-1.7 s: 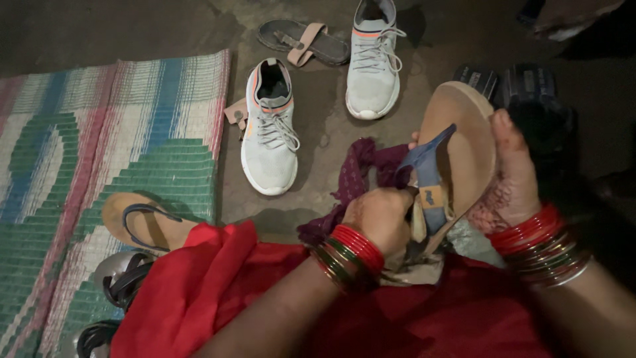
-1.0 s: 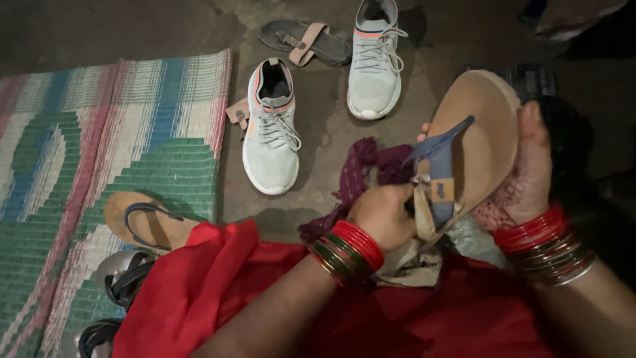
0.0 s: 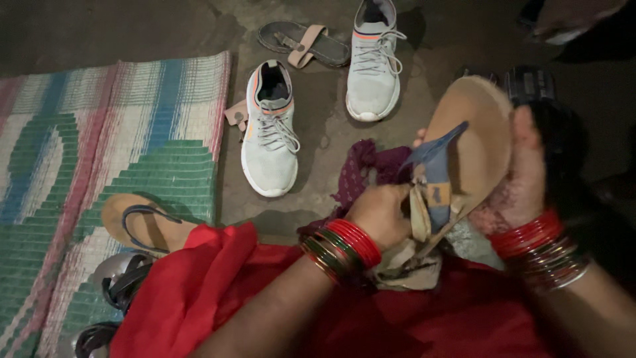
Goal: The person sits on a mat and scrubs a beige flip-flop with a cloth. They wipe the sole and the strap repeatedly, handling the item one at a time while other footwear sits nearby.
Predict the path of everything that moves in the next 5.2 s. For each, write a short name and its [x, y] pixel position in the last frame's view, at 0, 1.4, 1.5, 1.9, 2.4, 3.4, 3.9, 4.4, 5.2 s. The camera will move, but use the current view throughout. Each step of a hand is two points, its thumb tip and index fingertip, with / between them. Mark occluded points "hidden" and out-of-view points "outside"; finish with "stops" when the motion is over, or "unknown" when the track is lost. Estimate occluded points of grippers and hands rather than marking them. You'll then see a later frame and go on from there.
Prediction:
beige flip-flop with blue strap: [457, 167] [464, 154] [453, 184] [443, 186] [459, 250] hidden hidden hidden hidden
beige cleaning cloth: [415, 237] [429, 180] [424, 168] [404, 186] [420, 244] [384, 283] [485, 334] outside outside
left hand: [416, 225]/[420, 203] [424, 206]/[414, 182] [422, 193]/[405, 169] [409, 179]/[398, 150] [424, 241]/[415, 212] [385, 295]/[383, 263] [477, 348]/[481, 327] outside outside
right hand: [532, 108]/[448, 105] [492, 117]/[441, 115] [467, 135]/[428, 123] [448, 164]/[415, 140] [480, 252]/[489, 225] unknown

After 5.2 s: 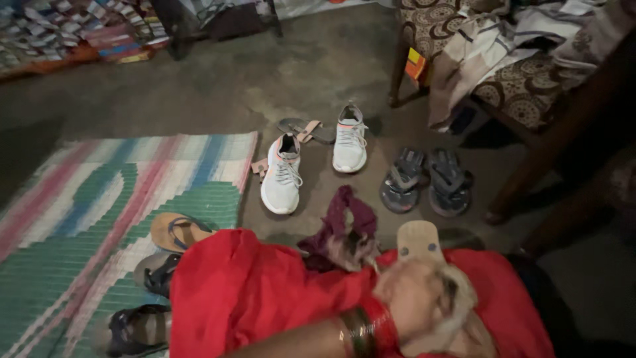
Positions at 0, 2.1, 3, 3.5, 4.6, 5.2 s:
beige cleaning cloth: [452, 303] [527, 312] [421, 234] [419, 238] [505, 309] [497, 285]
left hand: [439, 306]/[438, 298] [547, 346]/[542, 339] [420, 239]/[418, 234] [423, 251]/[418, 243] [492, 321]/[491, 300] [484, 290]/[478, 278]

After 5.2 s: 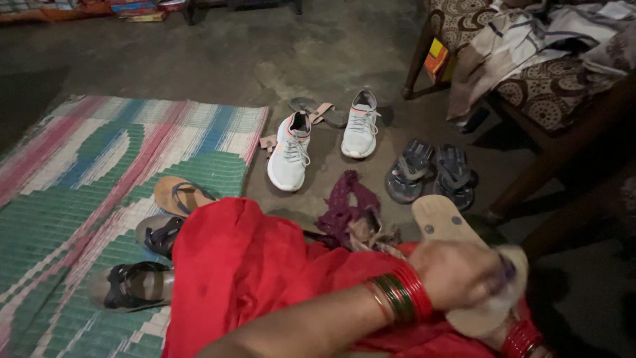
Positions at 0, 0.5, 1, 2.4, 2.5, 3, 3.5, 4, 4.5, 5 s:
beige flip-flop with blue strap: [461, 261] [462, 272] [450, 280] [486, 263] [475, 255] [473, 261] [476, 265] [466, 263] stops
beige cleaning cloth: [505, 280] [441, 235] [407, 230] [459, 232] [493, 268] [394, 254] [416, 261] [406, 199] [437, 248] [478, 260]
left hand: [491, 283]/[486, 272] [428, 236]/[434, 221] [403, 227]/[399, 219] [444, 235]/[444, 205] [475, 261]/[487, 237] [382, 242]/[394, 227] [410, 241]/[415, 226] [391, 211]/[388, 188] [414, 278]/[426, 254] [441, 278]/[463, 268]
right hand: [460, 265]/[444, 254] [457, 265]/[441, 255] [461, 267]/[446, 256] [532, 254]/[477, 242] [531, 260]/[485, 245] [517, 259]/[479, 243] [507, 267]/[477, 253] [508, 269]/[482, 271] [489, 270]/[472, 278] [489, 270]/[473, 271]

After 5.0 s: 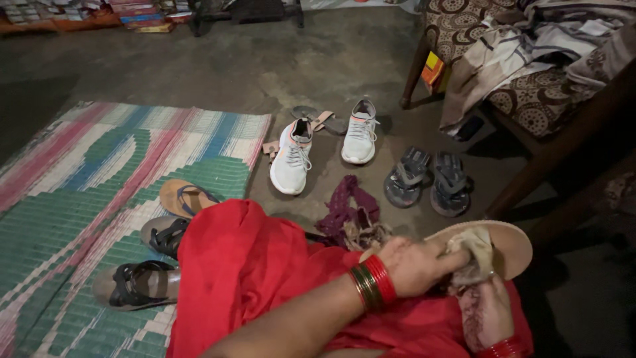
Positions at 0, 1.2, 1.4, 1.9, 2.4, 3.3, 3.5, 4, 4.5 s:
beige flip-flop with blue strap: [462, 259] [450, 256] [455, 259] [449, 257] [445, 258] [448, 257] [452, 256] [449, 257] [447, 257]
beige cleaning cloth: [471, 255] [419, 223] [455, 251] [414, 222] [415, 248] [400, 229] [458, 251] [400, 228] [391, 253]
left hand: [437, 273]/[458, 262] [394, 237]/[406, 219] [420, 268]/[442, 250] [390, 235]/[405, 219] [385, 260]/[399, 245] [383, 244]/[389, 229] [421, 264]/[441, 249] [381, 252]/[386, 231] [372, 258]/[378, 247]

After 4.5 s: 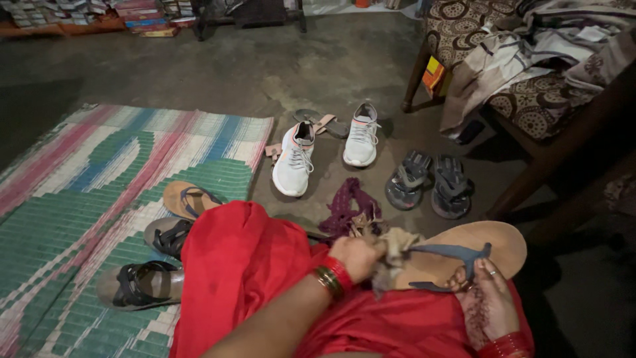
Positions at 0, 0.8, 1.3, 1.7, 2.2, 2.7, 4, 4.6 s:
beige cleaning cloth: [394, 254] [439, 271] [465, 265] [423, 292] [446, 256] [416, 287] [436, 262] [414, 250]
left hand: [375, 259]/[381, 248] [417, 295]/[433, 279] [447, 277]/[469, 253] [403, 294]/[421, 289] [419, 264]/[436, 246] [404, 300]/[418, 281] [440, 250]/[437, 249] [419, 228]/[408, 225]
right hand: [479, 262]/[470, 271] [508, 247]/[464, 245] [505, 251]/[472, 240] [508, 245]/[459, 240] [506, 249]/[465, 240] [500, 249]/[457, 241] [494, 248]/[459, 247] [497, 248]/[469, 253]

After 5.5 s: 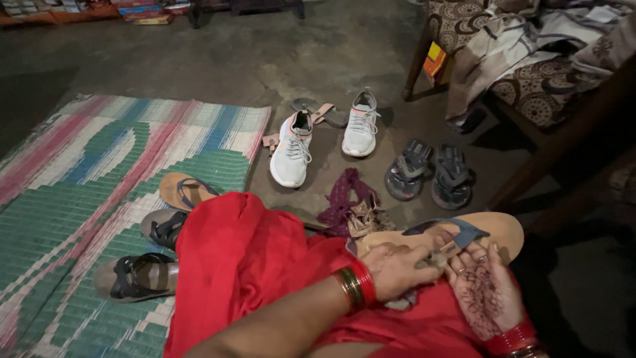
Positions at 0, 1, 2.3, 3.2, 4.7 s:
beige cleaning cloth: [422, 273] [458, 253] [453, 264] [441, 268] [447, 270]
left hand: [418, 289]/[437, 275] [439, 277]/[456, 254] [436, 282]/[456, 256] [421, 284]/[437, 263] [439, 279]/[446, 261]

